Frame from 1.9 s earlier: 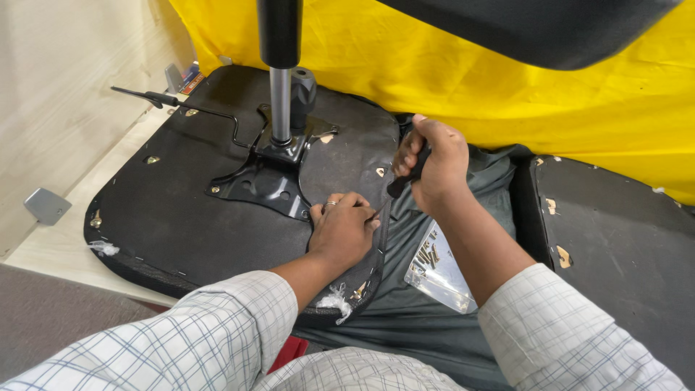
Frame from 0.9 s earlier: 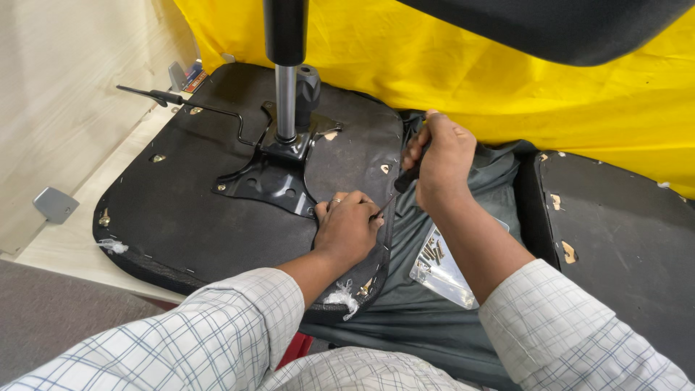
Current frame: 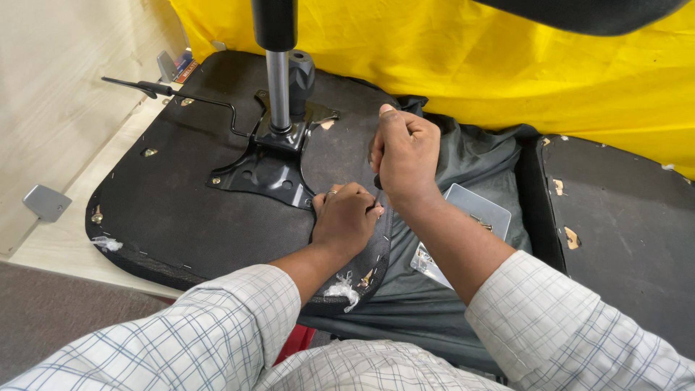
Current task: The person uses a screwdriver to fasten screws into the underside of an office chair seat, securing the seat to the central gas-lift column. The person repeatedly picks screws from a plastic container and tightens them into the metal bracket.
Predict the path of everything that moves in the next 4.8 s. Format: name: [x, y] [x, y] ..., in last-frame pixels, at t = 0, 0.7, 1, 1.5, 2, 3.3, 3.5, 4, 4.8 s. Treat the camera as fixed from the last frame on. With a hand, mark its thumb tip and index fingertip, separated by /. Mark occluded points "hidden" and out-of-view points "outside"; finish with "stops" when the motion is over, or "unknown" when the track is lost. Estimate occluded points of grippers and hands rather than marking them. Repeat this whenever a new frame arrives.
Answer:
black-handled screwdriver: [379, 180] [381, 155] [376, 180] [439, 211] [428, 211] [436, 239] [438, 235] [469, 251] [469, 251]
left hand: [382, 211]/[375, 213] [375, 212]/[370, 207] [380, 211]/[374, 200] [376, 213]/[372, 213] [374, 213]/[368, 213] [342, 225]/[335, 202] [358, 239]/[345, 207] [280, 126]/[246, 104] [255, 82]/[252, 96]
right hand: [388, 107]/[381, 152] [350, 133]/[359, 169] [340, 172]/[351, 197] [445, 158]/[440, 189] [414, 216]/[439, 213] [438, 244]/[445, 233] [435, 239]/[444, 211] [366, 234]/[380, 221] [329, 279]/[314, 289]

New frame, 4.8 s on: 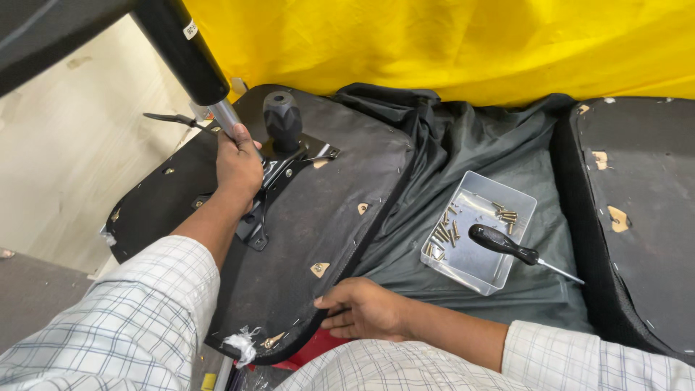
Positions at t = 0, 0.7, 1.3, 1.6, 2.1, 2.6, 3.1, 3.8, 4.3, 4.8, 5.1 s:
black chair seat with bracket and gas-lift column: [266, 212] [269, 213] [268, 212] [267, 207] [266, 208] [260, 209] [265, 209] [285, 217] [287, 205] [299, 179] [301, 181]
left hand: [240, 123]/[246, 133] [225, 180]/[216, 174] [217, 242]/[207, 223] [219, 240]/[210, 222] [212, 246]/[199, 231] [145, 265]/[155, 289] [140, 260]/[147, 302] [150, 242]/[151, 282] [157, 219]/[155, 242] [176, 161]/[176, 184] [192, 148]/[191, 172]
right hand: [320, 298]/[315, 307] [345, 249]/[362, 264] [326, 172]/[328, 154] [320, 162]/[324, 148] [327, 157]/[330, 139] [362, 134]/[387, 128] [356, 120]/[391, 122] [389, 148]/[421, 159] [405, 167]/[450, 163] [443, 167]/[490, 169] [458, 184]/[504, 192]

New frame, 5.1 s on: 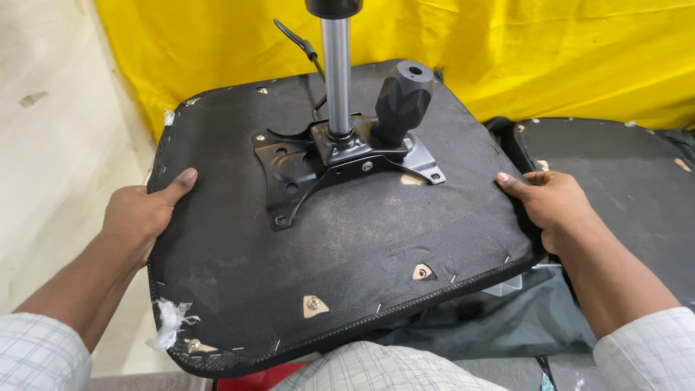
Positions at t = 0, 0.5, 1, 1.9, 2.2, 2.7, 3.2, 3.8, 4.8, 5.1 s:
black chair seat with bracket and gas-lift column: [342, 198] [328, 217] [315, 221] [304, 216] [297, 210] [290, 207] [306, 208] [317, 191] [294, 204] [294, 204]
dark grey-green cloth: [489, 320] [489, 320] [489, 320] [489, 320] [489, 320] [489, 320] [520, 289] [460, 298] [467, 294] [467, 294]
left hand: [194, 175]/[178, 209] [198, 190]/[179, 217] [188, 190]/[157, 223] [188, 207]/[164, 228] [266, 237]/[229, 215] [385, 330]/[373, 314] [410, 344]/[409, 317] [319, 371]/[328, 345] [375, 333]/[353, 292] [370, 320]/[353, 283]
right hand: [499, 178]/[518, 182] [481, 209]/[498, 211] [466, 217]/[482, 219] [449, 232]/[451, 234] [443, 244]/[445, 231] [445, 283]/[434, 275] [452, 247]/[446, 268] [476, 225]/[468, 233] [472, 262]/[478, 264] [507, 241]/[511, 240]

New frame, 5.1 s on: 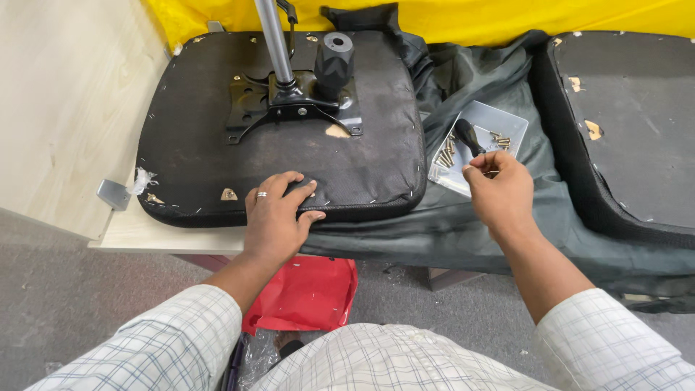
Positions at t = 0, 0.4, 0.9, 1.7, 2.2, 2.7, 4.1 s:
black-handled screwdriver: [475, 146] [466, 150] [511, 109] [485, 111] [443, 146] [439, 151] [261, 158]
left hand: [322, 215]/[312, 185] [376, 195]/[376, 168] [431, 167]/[433, 151] [439, 146]/[431, 140] [415, 162]/[399, 167] [412, 167]/[404, 172] [306, 166]/[304, 170]
right hand: [467, 168]/[473, 168] [475, 181]/[486, 175] [535, 126]/[529, 127] [512, 100]/[505, 99] [441, 168]/[429, 167] [451, 141]/[452, 136] [333, 174]/[335, 173]

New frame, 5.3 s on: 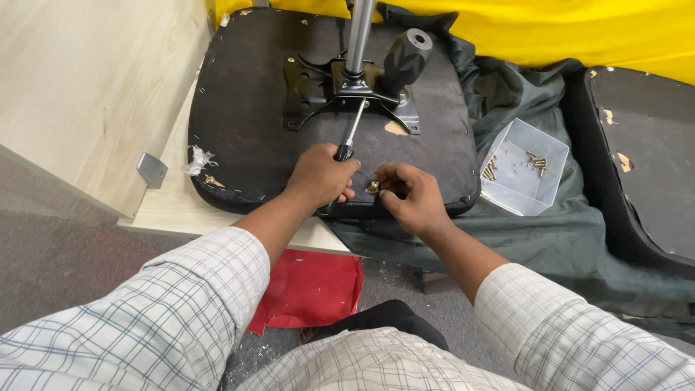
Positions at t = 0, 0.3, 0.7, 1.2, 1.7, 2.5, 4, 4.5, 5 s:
black-handled screwdriver: [344, 153] [346, 154] [336, 174] [355, 162] [438, 145] [419, 149] [400, 133] [394, 134] [392, 126]
brass screw: [374, 186] [375, 188] [375, 188] [375, 188] [375, 188] [359, 176] hidden hidden hidden
left hand: [357, 162]/[349, 172] [357, 156]/[351, 152] [345, 154]/[345, 170] [338, 139]/[351, 149] [360, 185]/[364, 169] [371, 203]/[373, 188] [374, 195]/[371, 196] [378, 199]/[369, 192] [375, 193]/[368, 192]
right hand: [384, 193]/[377, 174] [393, 192]/[385, 158] [387, 197]/[387, 152] [368, 230]/[363, 203] [447, 149]/[467, 121] [439, 141]/[467, 116] [406, 128]/[430, 116] [398, 130]/[421, 116] [421, 122]/[425, 105]

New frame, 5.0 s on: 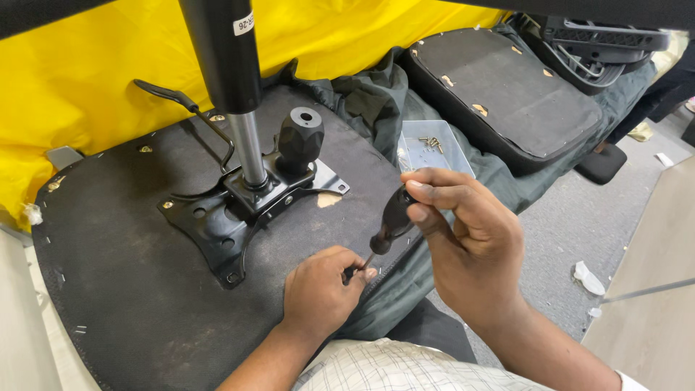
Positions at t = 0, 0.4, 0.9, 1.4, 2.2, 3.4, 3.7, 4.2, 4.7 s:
black-handled screwdriver: [390, 227] [388, 225] [389, 230] [386, 225] [383, 218] [373, 226] stops
left hand: [374, 272]/[362, 273] [370, 270]/[365, 266] [375, 274]/[362, 273] [379, 274]/[368, 264] [382, 232]/[386, 195] [377, 215]/[380, 178] [347, 240]/[368, 193] [335, 296]/[336, 236] [340, 297]/[340, 238]
right hand: [413, 210]/[411, 195] [417, 211]/[411, 201] [413, 210]/[412, 202] [406, 205]/[416, 199] [405, 206]/[398, 179] [399, 196]/[397, 194] [382, 210]/[400, 193] [372, 218]/[392, 191] [400, 208]/[399, 194]

